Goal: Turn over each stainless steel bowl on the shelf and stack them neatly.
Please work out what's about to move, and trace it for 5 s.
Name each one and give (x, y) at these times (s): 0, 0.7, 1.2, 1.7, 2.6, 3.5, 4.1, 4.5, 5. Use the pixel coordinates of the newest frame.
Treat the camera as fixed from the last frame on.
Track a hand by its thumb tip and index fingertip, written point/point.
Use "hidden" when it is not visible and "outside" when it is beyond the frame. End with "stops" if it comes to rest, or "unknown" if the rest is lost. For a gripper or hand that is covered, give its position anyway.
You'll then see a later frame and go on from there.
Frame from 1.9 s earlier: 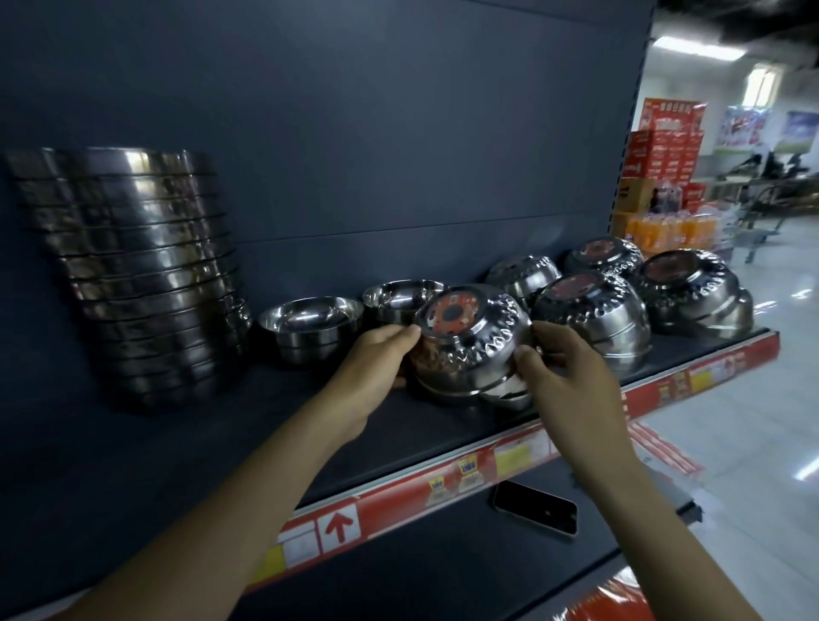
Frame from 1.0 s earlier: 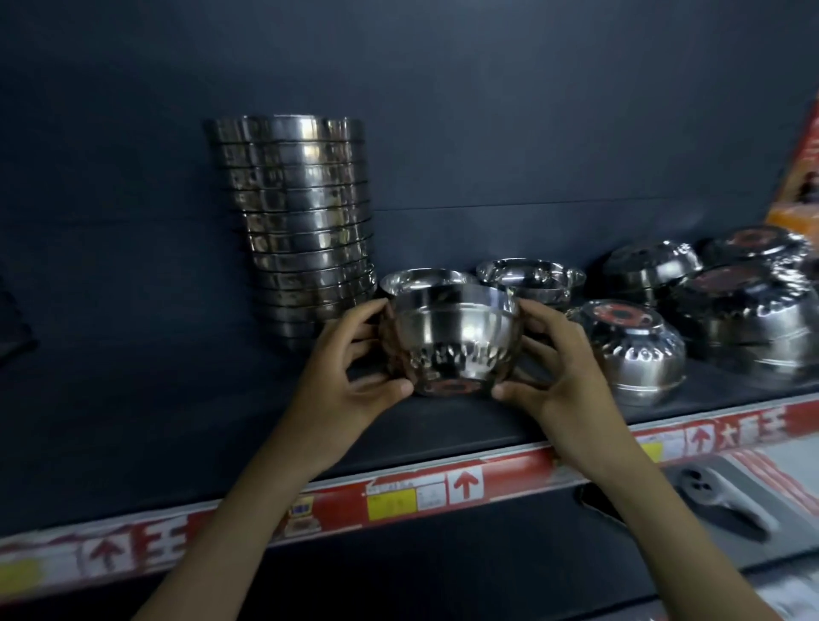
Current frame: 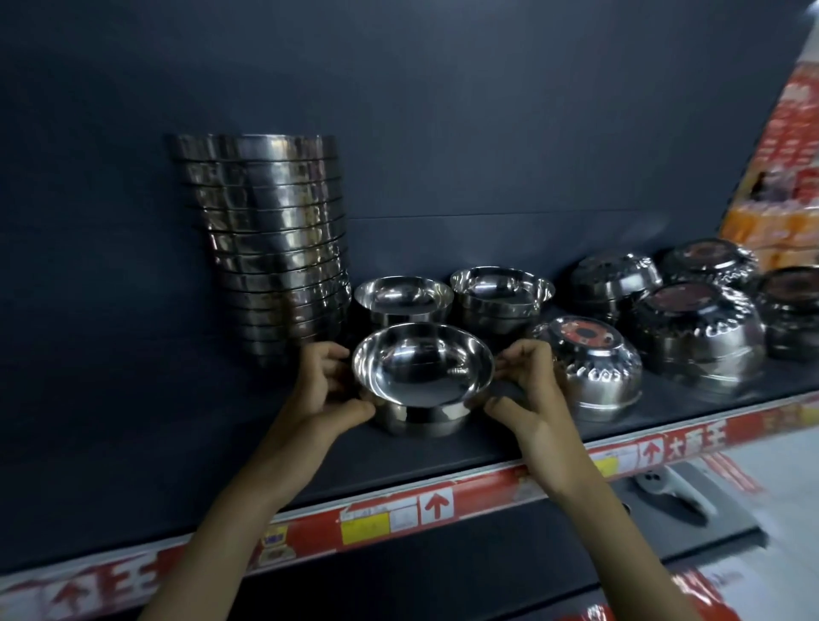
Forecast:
stainless steel bowl with red sticker: (422, 378) (428, 271) (406, 258) (403, 287) stops
stainless steel bowl with red sticker: (589, 365) (589, 365) (589, 365) (589, 365) (589, 365) (572, 358) (480, 331) (463, 353) (467, 380)
left hand: (373, 414)/(358, 357) (388, 302)/(372, 265) (393, 313)/(372, 254) (399, 341)/(385, 290) (494, 342)/(479, 303) (540, 356)/(538, 351) (453, 375)/(430, 314) (421, 391)/(399, 318) (408, 417)/(433, 365)
right hand: (489, 403)/(499, 364) (480, 296)/(493, 263) (435, 281)/(460, 242) (426, 313)/(442, 275) (599, 321)/(604, 297) (623, 365)/(623, 359) (513, 370)/(543, 326) (496, 410)/(529, 319) (530, 418)/(525, 363)

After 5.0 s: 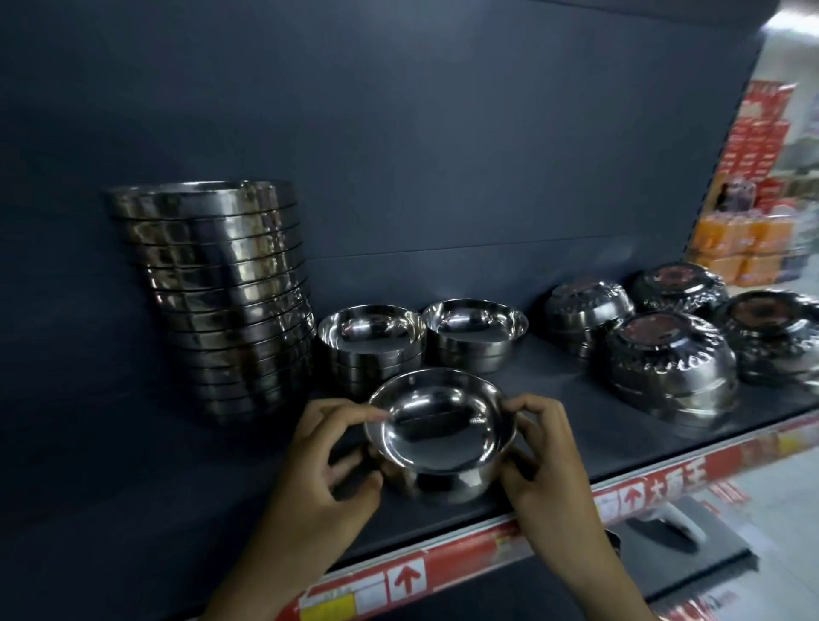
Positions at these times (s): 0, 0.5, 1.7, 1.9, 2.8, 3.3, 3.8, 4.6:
stainless steel bowl with red sticker: (439, 433) (433, 432) (372, 314) stops
stainless steel bowl with red sticker: (669, 351) (669, 351) (669, 351) (669, 351) (669, 351) (660, 352) (662, 354) (542, 382)
left hand: (376, 479)/(398, 427) (377, 478)/(379, 412) (370, 371)/(342, 308) (368, 380)/(346, 320) (422, 377)/(420, 327) (614, 347)/(606, 335) (622, 344)/(637, 348) (516, 405)/(505, 363)
right hand: (507, 469)/(496, 417) (495, 474)/(496, 417) (406, 335)/(424, 287) (399, 349)/(415, 298) (509, 351)/(509, 312) (730, 370)/(745, 348) (731, 382)/(727, 373) (588, 404)/(609, 399)

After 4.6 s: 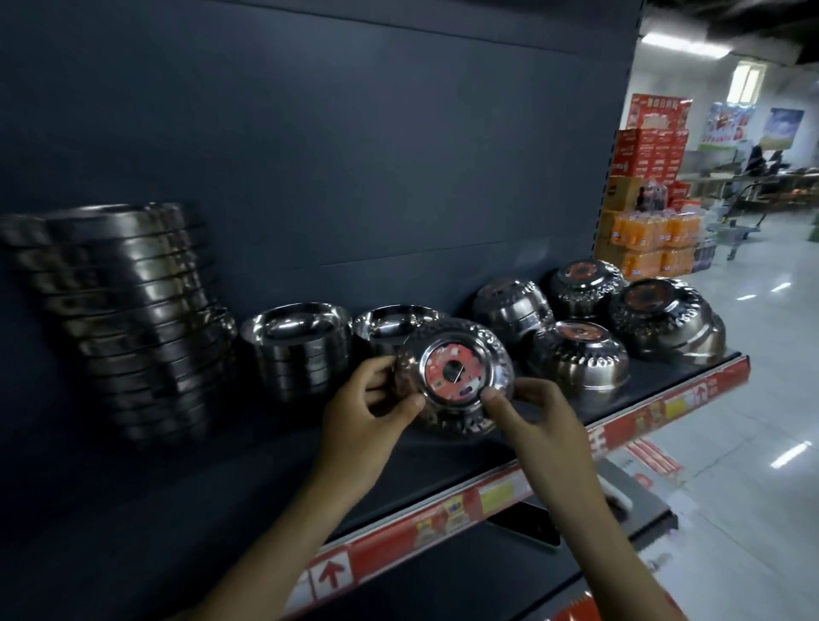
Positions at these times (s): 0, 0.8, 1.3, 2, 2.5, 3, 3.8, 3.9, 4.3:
stainless steel bowl with red sticker: (454, 375) (370, 419) (366, 416) (361, 401) (295, 290) (284, 296) (289, 316) stops
left hand: (425, 398)/(411, 360) (339, 473)/(317, 402) (341, 478)/(324, 437) (334, 455)/(300, 392) (268, 336)/(233, 292) (285, 353)/(257, 299) (302, 388)/(274, 333) (297, 379)/(272, 330) (340, 380)/(334, 355)
right hand: (486, 390)/(508, 384) (405, 451)/(417, 376) (412, 457)/(414, 403) (391, 441)/(427, 388) (321, 314)/(359, 266) (327, 316)/(327, 282) (311, 344)/(327, 303) (309, 340)/(323, 300) (401, 357)/(398, 334)

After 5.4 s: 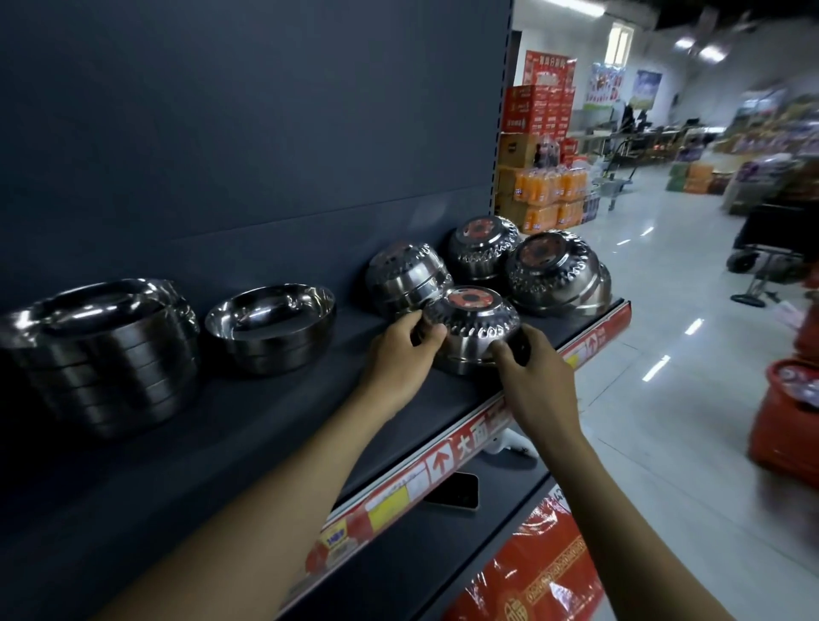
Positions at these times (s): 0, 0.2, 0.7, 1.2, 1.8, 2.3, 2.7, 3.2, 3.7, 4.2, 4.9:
stainless steel bowl with red sticker: (470, 327) (468, 328) (388, 340) (177, 412) (180, 447) (173, 477) (165, 479) (146, 446) (69, 262) (69, 280) (85, 304)
left hand: (441, 325)/(429, 312) (437, 329)/(419, 311) (348, 360)/(332, 324) (113, 511)/(48, 421) (106, 552)/(12, 441) (60, 581)/(31, 526) (34, 607)/(18, 478) (13, 562)/outside outside (55, 352)/outside (89, 388)/(23, 328)
right hand: (498, 339)/(501, 345) (500, 335)/(500, 342) (429, 337)/(450, 338) (199, 486)/(247, 375) (230, 505)/(229, 386) (270, 480)/(232, 442) (268, 488)/(241, 439) (210, 495)/(228, 415) (113, 304)/(168, 224) (123, 300)/(148, 231) (135, 334)/(132, 275)

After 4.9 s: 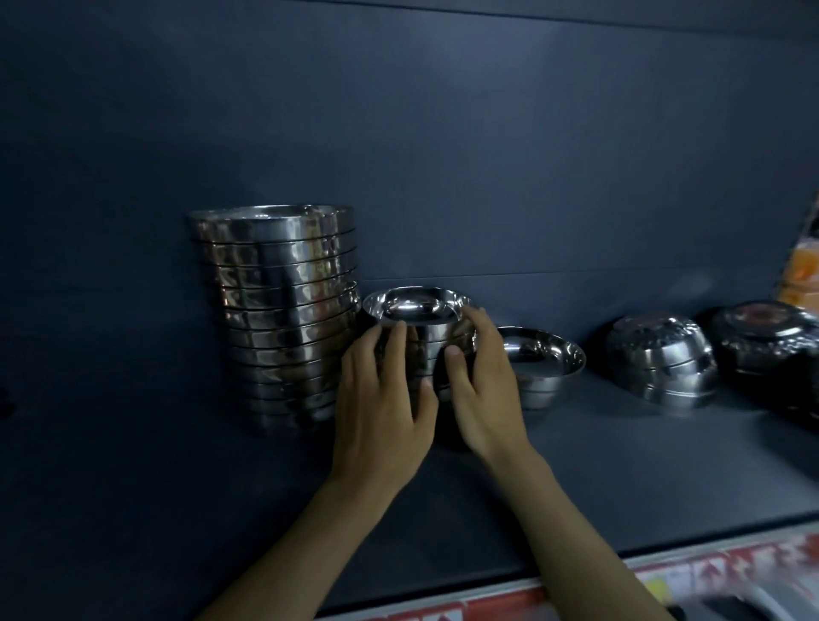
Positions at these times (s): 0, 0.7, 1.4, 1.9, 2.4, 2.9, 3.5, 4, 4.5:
stainless steel bowl with red sticker: (658, 344) (658, 344) (659, 342) (688, 325) (727, 359) (551, 385) (558, 406) (558, 439) (560, 438)
left hand: (425, 378)/(397, 326) (649, 394)/(653, 358) (639, 349)/(608, 332) (669, 350)/(628, 314) (690, 385)/(657, 337) (490, 413)/(476, 376) (521, 462)/(499, 377) (541, 486)/(511, 424) (535, 484)/(516, 412)
right hand: (453, 347)/(461, 303) (702, 391)/(710, 382) (699, 373)/(703, 338) (729, 348)/(739, 340) (790, 364)/(812, 376) (595, 442)/(632, 389) (608, 468)/(637, 385) (643, 479)/(629, 429) (650, 481)/(637, 433)

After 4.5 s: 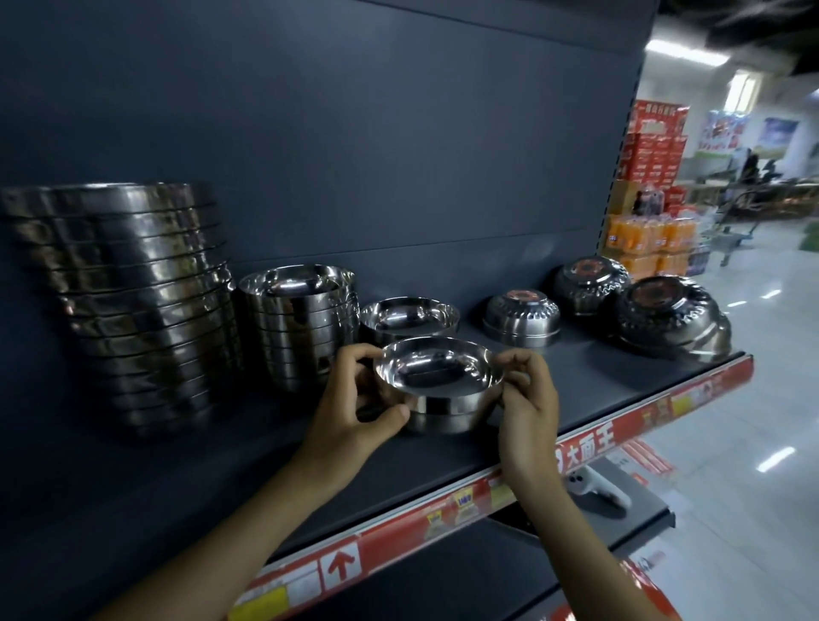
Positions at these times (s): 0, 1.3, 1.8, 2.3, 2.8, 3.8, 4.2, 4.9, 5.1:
stainless steel bowl with red sticker: (438, 382) (306, 258) (304, 276) (300, 278) (287, 273) stops
stainless steel bowl with red sticker: (521, 316) (521, 316) (521, 316) (521, 316) (521, 316) (536, 318) (534, 334) (552, 302) (555, 313)
left hand: (410, 416)/(393, 360) (305, 310)/(276, 246) (306, 334)/(273, 277) (307, 337)/(279, 288) (358, 368)/(365, 341) (530, 314)/(522, 290) (511, 322)/(490, 310) (526, 320)/(510, 298) (533, 320)/(506, 290)
right hand: (505, 400)/(492, 363) (338, 264)/(357, 223) (335, 290)/(341, 259) (316, 307)/(334, 259) (463, 304)/(465, 289) (573, 327)/(576, 309) (582, 316)/(576, 332) (606, 299)/(592, 300) (615, 301)/(607, 295)

